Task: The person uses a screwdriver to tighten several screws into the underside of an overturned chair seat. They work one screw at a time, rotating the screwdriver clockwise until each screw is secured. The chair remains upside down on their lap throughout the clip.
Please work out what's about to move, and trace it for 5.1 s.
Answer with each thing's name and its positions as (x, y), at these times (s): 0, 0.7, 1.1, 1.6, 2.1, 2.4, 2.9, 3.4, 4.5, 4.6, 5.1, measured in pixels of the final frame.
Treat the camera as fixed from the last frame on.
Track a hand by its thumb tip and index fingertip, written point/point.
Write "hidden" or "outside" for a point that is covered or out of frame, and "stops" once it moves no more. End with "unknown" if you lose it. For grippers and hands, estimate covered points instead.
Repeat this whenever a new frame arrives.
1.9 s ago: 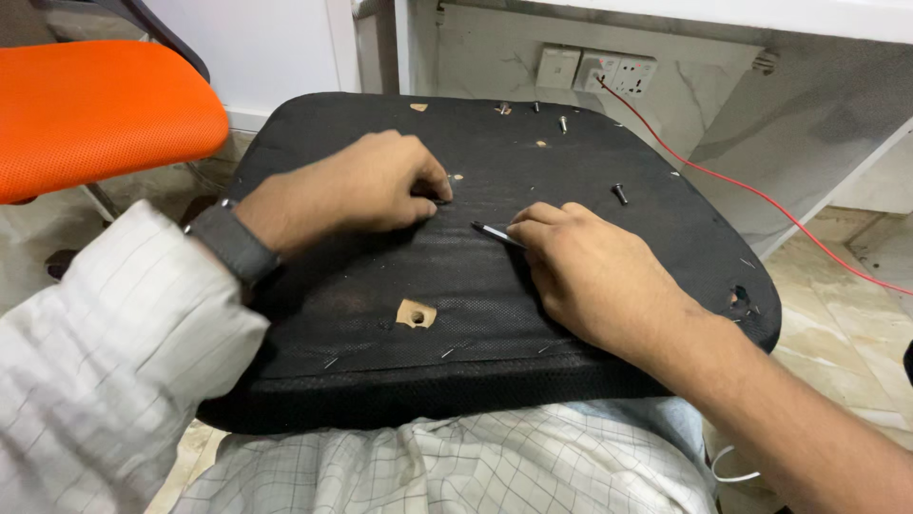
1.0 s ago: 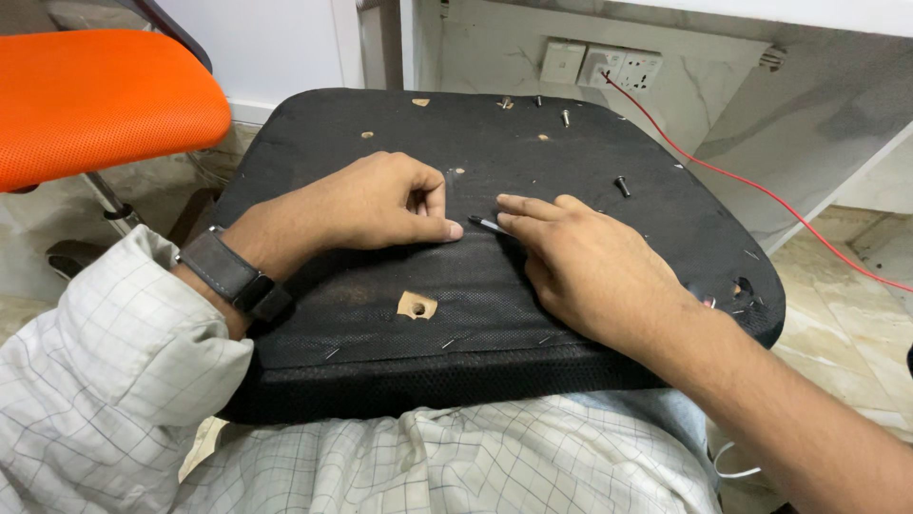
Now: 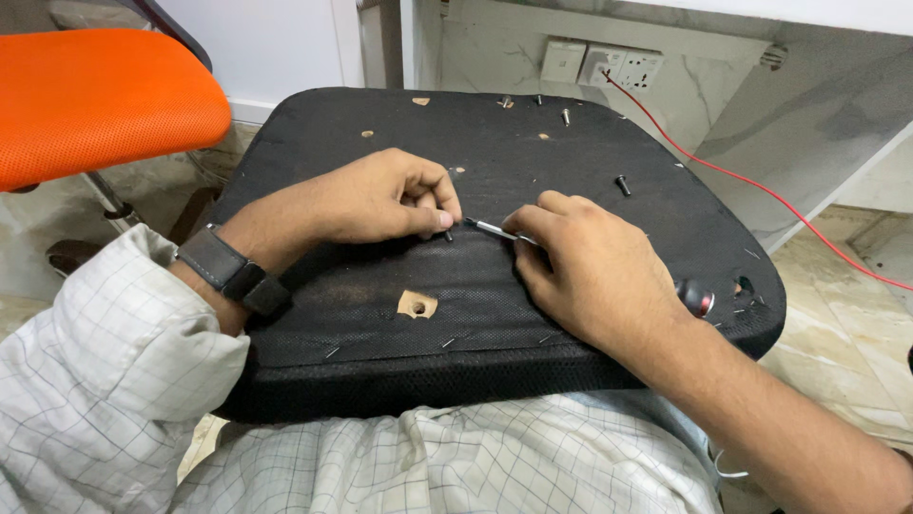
screwdriver with black and red handle: (502, 233) (495, 242) (487, 246) (485, 239) (486, 240) (485, 239) (486, 245) (486, 242) stops
left hand: (449, 228)/(454, 225) (430, 252)/(460, 235) (441, 252)/(447, 237) (444, 254)/(450, 237) (440, 253)/(453, 236) (440, 251)/(455, 235) (441, 258)/(460, 244) (441, 255)/(458, 241) stops
right hand: (520, 251)/(511, 233) (511, 263)/(502, 244) (507, 269)/(502, 252) (511, 259)/(506, 246) (511, 262)/(508, 245) (511, 260)/(506, 245) (510, 267)/(505, 250) (509, 265)/(504, 246) (512, 261)/(508, 244) stops

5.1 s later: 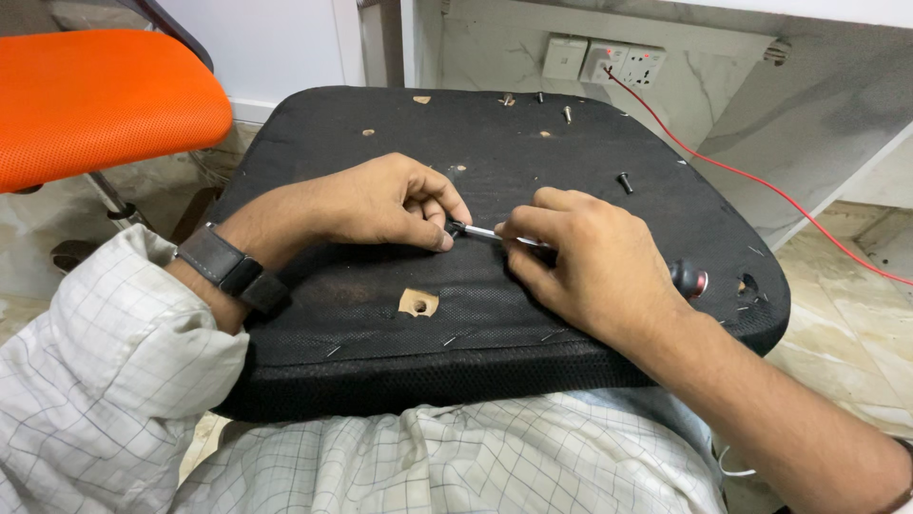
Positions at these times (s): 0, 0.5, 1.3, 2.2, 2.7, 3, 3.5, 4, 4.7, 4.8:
screwdriver with black and red handle: (489, 233) (490, 233) (489, 233) (525, 191) (661, 143) (649, 176) (653, 175) (668, 196) (659, 195) (658, 197)
short black screw: (454, 227) (453, 226) (453, 227) (503, 229) (574, 223) (617, 219) hidden hidden hidden hidden
long silver screw: (568, 113) (568, 113) (568, 113) (568, 113) (568, 113) (568, 113) (576, 95) hidden hidden hidden
left hand: (444, 247)/(456, 232) (443, 247)/(457, 233) (444, 247)/(456, 233) (493, 248)/(494, 229) (630, 209)/(635, 181) (579, 143)/(578, 103) (588, 110)/(566, 84) (581, 123)/(566, 119) (571, 128)/(555, 124) (566, 126)/(553, 117)
right hand: (514, 255)/(510, 240) (511, 250)/(510, 237) (509, 251)/(506, 238) (527, 206)/(549, 207) (645, 163)/(663, 134) (645, 183)/(650, 177) (651, 185)/(658, 172) (669, 205)/(673, 200) (657, 207)/(662, 200) (658, 206)/(664, 201)

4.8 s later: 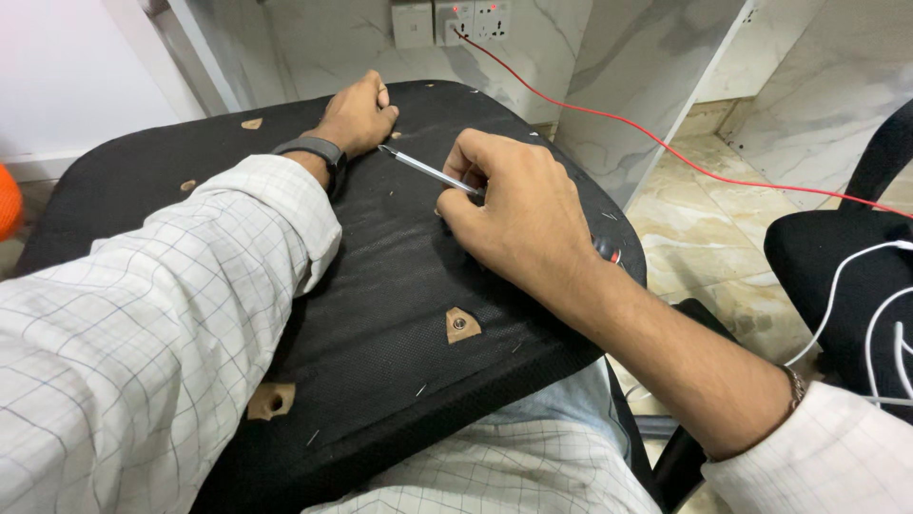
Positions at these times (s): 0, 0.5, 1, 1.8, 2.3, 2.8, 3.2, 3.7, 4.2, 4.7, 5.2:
screwdriver with black and red handle: (454, 183) (452, 185) (438, 176) (302, 255) (358, 253) (371, 251) (370, 246) (377, 245) (335, 262) (303, 319) (307, 306)
long silver screw: hidden hidden hidden (184, 281) (170, 304) (169, 295) (173, 297) (174, 293) (234, 314) (243, 333) (244, 331)
left hand: (395, 110)/(379, 103) (384, 113)/(378, 107) (350, 218)/(333, 222) (221, 287)/(226, 270) (172, 331)/(187, 283) (190, 316)/(212, 258) (193, 310)/(224, 242) (203, 313)/(208, 273) (283, 331)/(282, 285) (277, 354)/(301, 297) (273, 347)/(304, 296)
right hand: (455, 193)/(462, 185) (453, 198)/(460, 186) (440, 187)/(445, 176) (300, 272)/(302, 248) (360, 268)/(358, 240) (383, 266)/(393, 251) (385, 258)/(388, 233) (396, 261)/(385, 196) (361, 280)/(354, 261) (340, 327)/(308, 314) (352, 317)/(312, 303)

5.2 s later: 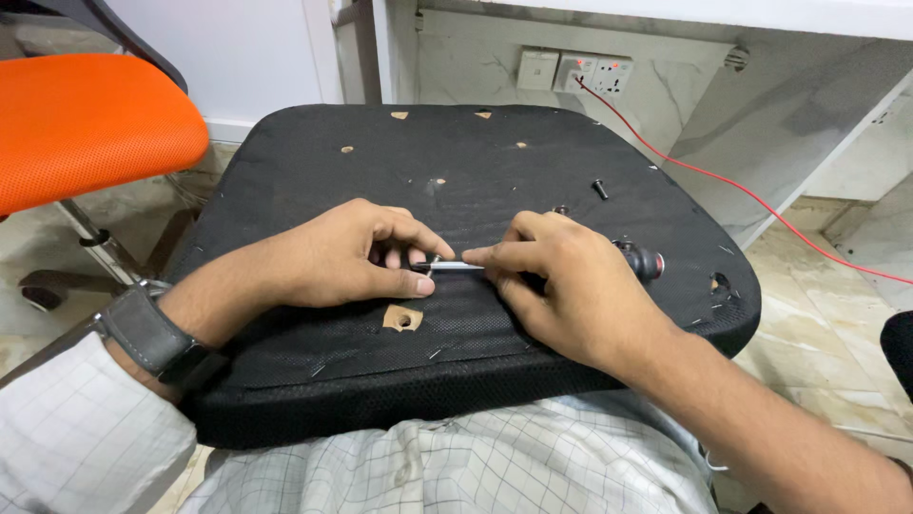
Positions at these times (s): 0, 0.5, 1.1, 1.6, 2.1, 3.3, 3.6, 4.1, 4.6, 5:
left hand: (428, 293)/(453, 261) (432, 291)/(452, 259) (430, 295)/(453, 264) (428, 290)/(449, 260) (410, 281)/(448, 255) (419, 291)/(453, 261) (420, 289)/(452, 263) (425, 297)/(452, 259) stops
right hand: (504, 285)/(472, 264) (501, 273)/(479, 257) (502, 288)/(475, 268) (497, 283)/(480, 263) (500, 282)/(485, 266) (486, 280)/(480, 265) (485, 284)/(476, 266) (485, 293)/(475, 275) (487, 281)/(479, 266) (486, 281)/(479, 265)

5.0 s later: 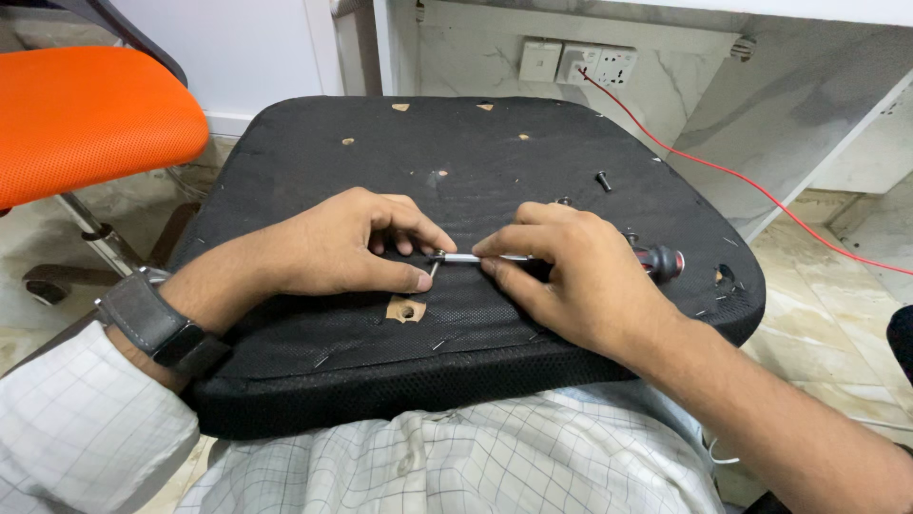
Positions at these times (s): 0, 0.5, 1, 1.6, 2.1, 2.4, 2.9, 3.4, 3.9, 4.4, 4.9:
screwdriver with black and red handle: (471, 258) (471, 258) (468, 261) (471, 259) (473, 267) (475, 272) (481, 270) (493, 265) (596, 162) (622, 176) (542, 228)
long silver screw: (435, 266) (435, 270) (434, 270) (435, 269) (439, 260) (441, 262) (440, 262) (440, 257) (506, 246) hidden hidden
left hand: (426, 288)/(451, 255) (425, 287)/(457, 259) (426, 288)/(458, 259) (425, 287)/(457, 260) (427, 287)/(460, 256) (431, 287)/(457, 257) (431, 286)/(461, 255) (431, 281)/(466, 250) (494, 262)/(518, 238) (585, 274)/(576, 246) (349, 266)/(376, 218)
right hand: (487, 272)/(481, 256) (489, 274)/(483, 257) (489, 276)/(478, 259) (491, 275)/(482, 257) (491, 281)/(491, 270) (491, 283)/(496, 276) (488, 285)/(499, 277) (511, 277)/(519, 264) (592, 182)/(615, 167) (601, 183)/(636, 179) (542, 246)/(559, 224)

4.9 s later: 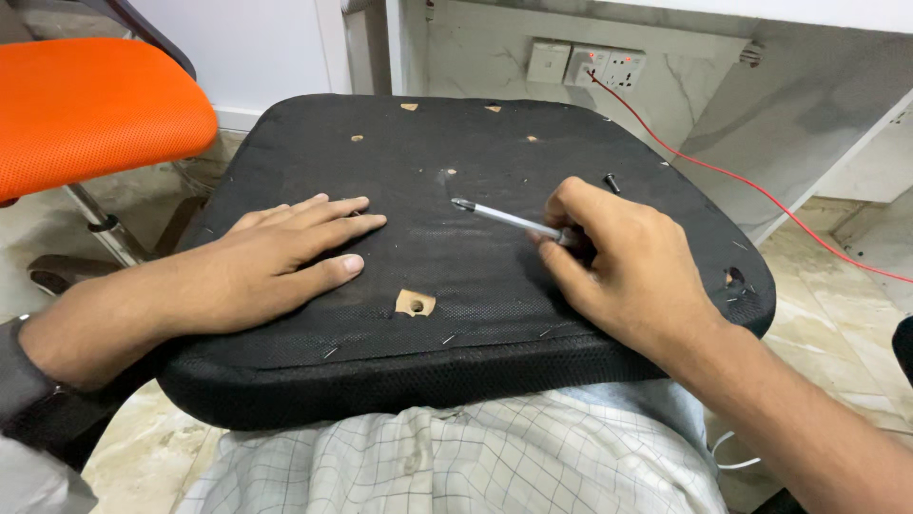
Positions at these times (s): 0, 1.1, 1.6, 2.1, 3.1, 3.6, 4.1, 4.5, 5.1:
screwdriver with black and red handle: (545, 230) (529, 269) (527, 265) (528, 264) (529, 262) (526, 270) (513, 253) (504, 258) (503, 260)
long dark screw: hidden (398, 252) (386, 264) (403, 263) (433, 264) hidden hidden hidden (463, 247)
left hand: (352, 265)/(379, 217) (387, 260)/(392, 238) (384, 250)/(399, 235) (378, 292)/(420, 256) (407, 255)/(438, 249) (442, 270)/(468, 259) (456, 277)/(466, 262) (458, 283)/(462, 260) (451, 284)/(477, 245)
right hand: (545, 247)/(562, 226) (528, 286)/(546, 257) (522, 281)/(542, 263) (523, 278)/(544, 265) (524, 277)/(545, 265) (519, 287)/(545, 268) (521, 264)/(541, 254) (519, 268)/(526, 258) (520, 269)/(523, 260)

